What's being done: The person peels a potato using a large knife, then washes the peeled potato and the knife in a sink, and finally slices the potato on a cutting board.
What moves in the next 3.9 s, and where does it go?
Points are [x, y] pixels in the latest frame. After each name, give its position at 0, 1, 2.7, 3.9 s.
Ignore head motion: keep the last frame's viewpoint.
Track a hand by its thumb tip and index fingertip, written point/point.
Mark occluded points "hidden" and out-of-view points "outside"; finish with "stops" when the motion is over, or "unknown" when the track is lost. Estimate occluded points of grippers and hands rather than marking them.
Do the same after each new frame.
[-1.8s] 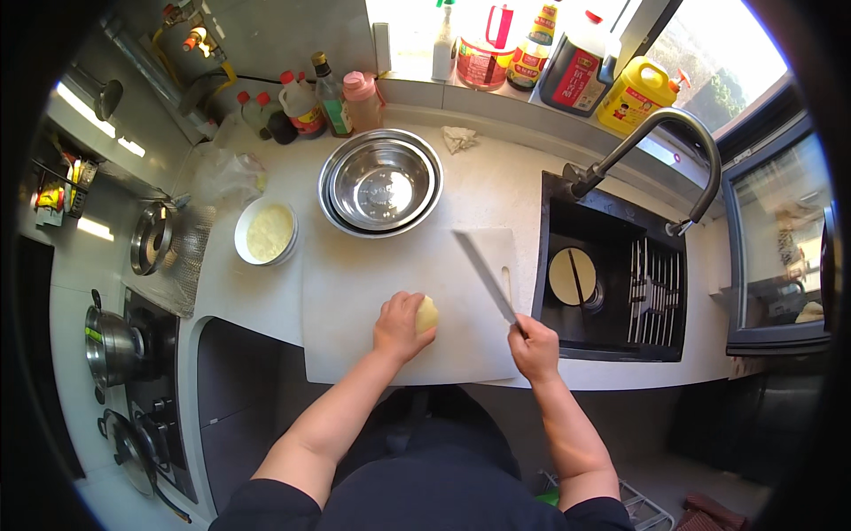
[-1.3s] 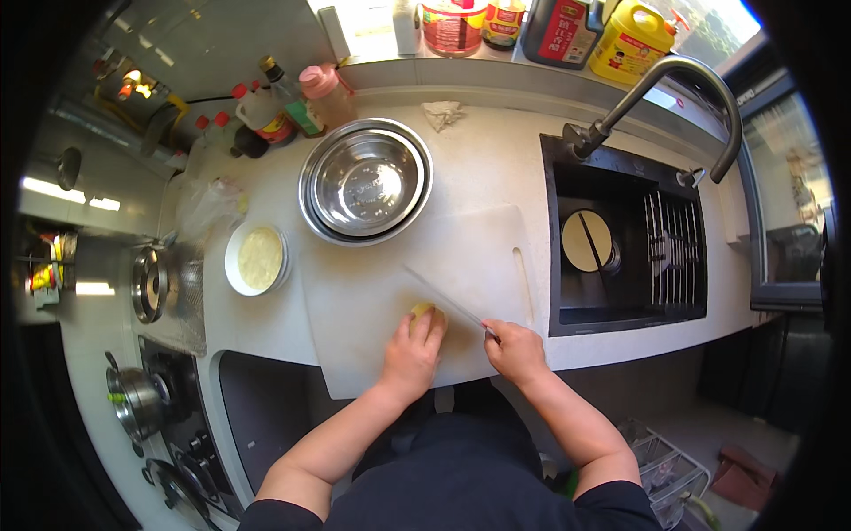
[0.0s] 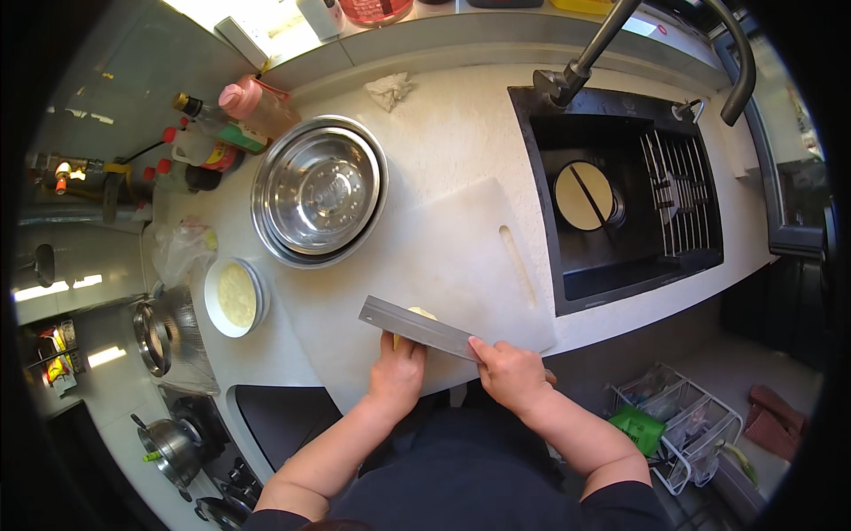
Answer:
steel cleaver with wooden handle: [425, 329] [422, 329] [406, 320] [405, 327]

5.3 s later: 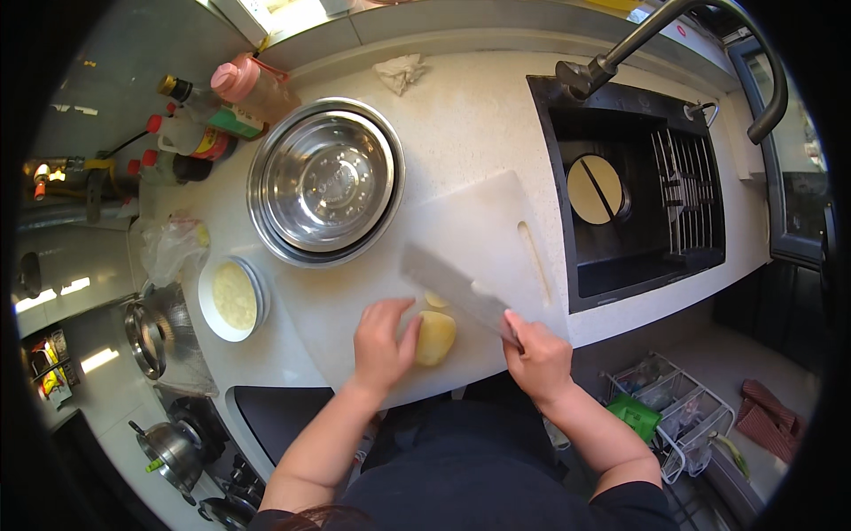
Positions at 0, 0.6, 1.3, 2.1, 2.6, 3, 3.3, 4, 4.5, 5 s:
steel cleaver with wooden handle: [459, 292] [482, 253] [466, 263] [468, 267] [468, 267] [468, 267] [468, 267] [468, 267] [476, 281] [432, 339]
thin potato trimmings: [435, 299] [432, 284] [450, 320] [475, 350] [573, 426] [576, 470] hidden hidden hidden hidden
left hand: [419, 326]/[412, 304] [414, 285]/[422, 286] [433, 318]/[438, 326] [473, 360]/[466, 357] [565, 422]/[563, 416] [586, 474]/[582, 469] [589, 471]/[586, 466] [451, 381]/[450, 366] [432, 358]/[443, 328] [432, 368]/[439, 342]
right hand: [508, 331]/[508, 313] [512, 318]/[519, 291] [498, 322]/[504, 294] [500, 337]/[488, 326] [577, 423]/[573, 411] [576, 471]/[577, 466] [578, 468]/[578, 461] [505, 347]/[518, 328] [509, 329]/[516, 301] [492, 364]/[482, 346]

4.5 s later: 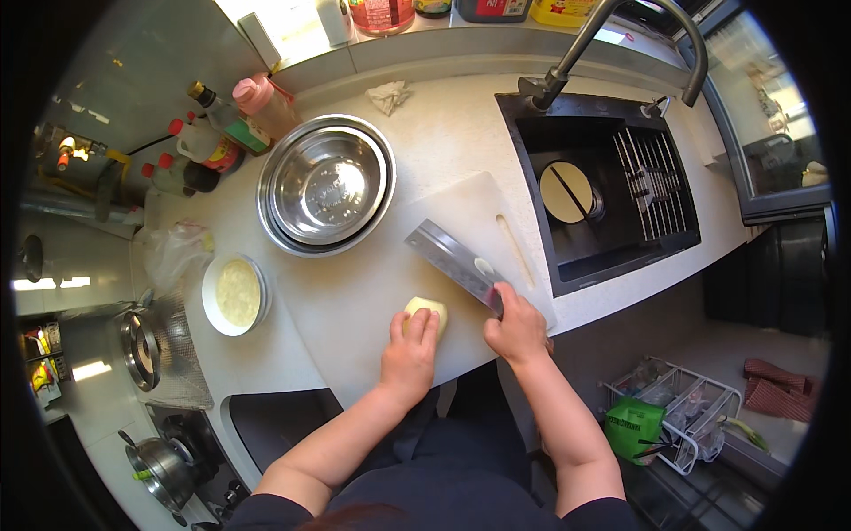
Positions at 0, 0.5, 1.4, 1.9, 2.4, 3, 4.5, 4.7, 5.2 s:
steel cleaver with wooden handle: [460, 267] [424, 316] [405, 296] [432, 311] [429, 305] [426, 308] [426, 309] [416, 308] [404, 302]
left hand: [425, 346]/[433, 314] [426, 359]/[431, 332] [423, 355]/[429, 320] [424, 361]/[431, 333] [424, 354]/[429, 322] stops
right hand: [495, 315]/[499, 287] [483, 344]/[471, 327] [468, 324]/[464, 323] [500, 343]/[490, 328] [499, 336]/[491, 329] [494, 338]/[490, 330] [499, 338]/[494, 331] [488, 335]/[479, 329] [469, 329]/[463, 323]

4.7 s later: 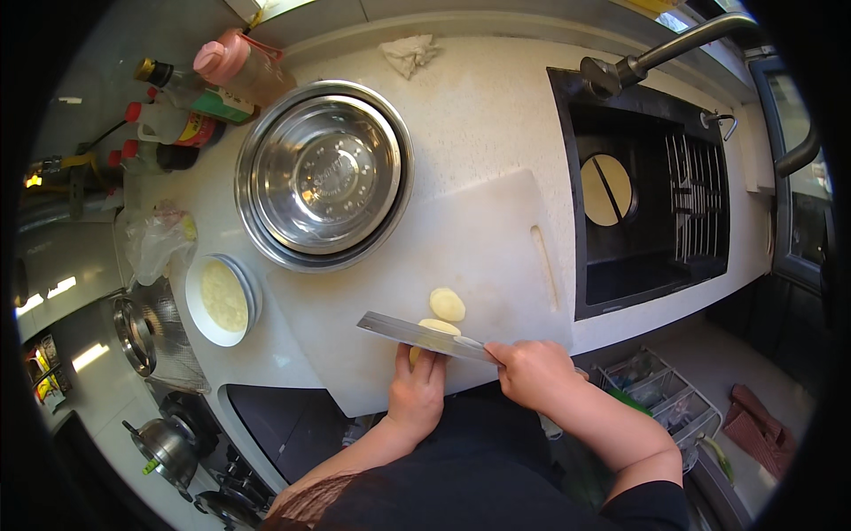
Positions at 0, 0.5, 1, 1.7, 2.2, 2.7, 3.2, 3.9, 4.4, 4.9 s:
steel cleaver with wooden handle: [429, 340] [414, 328] [427, 351] [415, 336] [418, 348] [443, 352] [411, 332] [425, 355] [456, 357] [412, 329]
right hand: [503, 364]/[494, 354] [483, 354]/[477, 344] [502, 375]/[492, 355] [490, 361]/[479, 349] [495, 373]/[484, 355] [514, 379]/[506, 363] [480, 360]/[475, 352] [496, 381]/[484, 360] [522, 387]/[514, 372] [477, 355]/[473, 347]

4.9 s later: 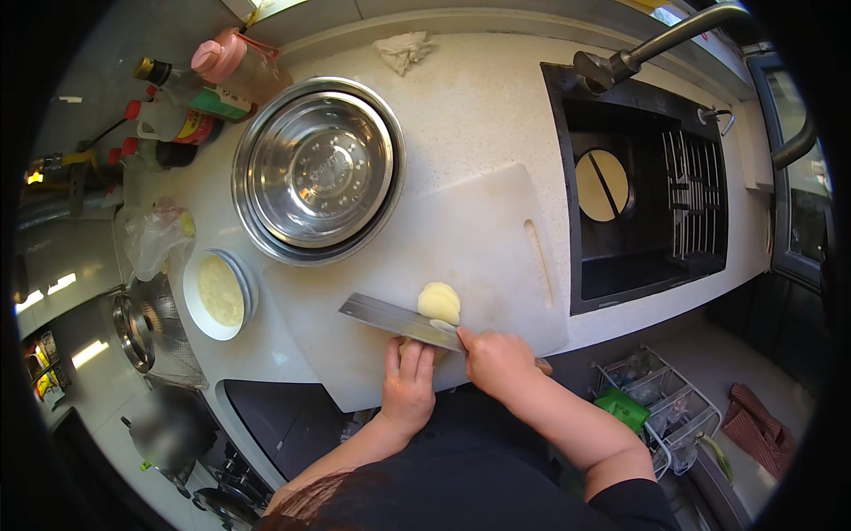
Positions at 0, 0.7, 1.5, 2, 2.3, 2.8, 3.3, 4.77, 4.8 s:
steel cleaver with wooden handle: [407, 324] [423, 353] [442, 353] [403, 327] [418, 351] [428, 356] [430, 346] [445, 355] [441, 353]
right hand: [471, 351]/[468, 342] [494, 379]/[484, 357] [511, 381]/[503, 368] [469, 352]/[466, 342] [488, 375]/[475, 354] [497, 381]/[489, 362] [500, 374]/[490, 361] [514, 385]/[505, 367] [512, 384]/[503, 367]

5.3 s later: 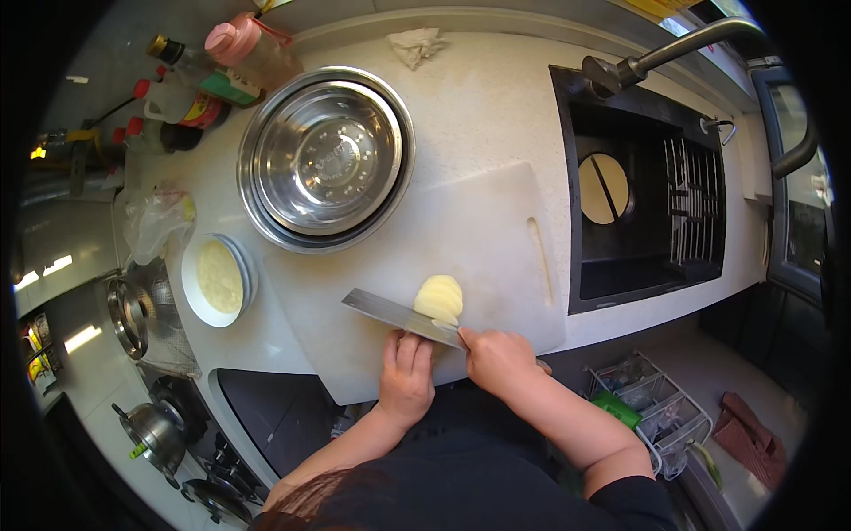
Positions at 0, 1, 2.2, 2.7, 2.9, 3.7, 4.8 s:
steel cleaver with wooden handle: [408, 320] [442, 353] [417, 357] [418, 355] [418, 355] [418, 340] [422, 355]
right hand: [475, 353]/[466, 340] [506, 378]/[498, 362] [488, 382]/[478, 359] [489, 380]/[480, 358] [488, 380]/[478, 357] [491, 368]/[482, 355] [493, 379]/[483, 357]

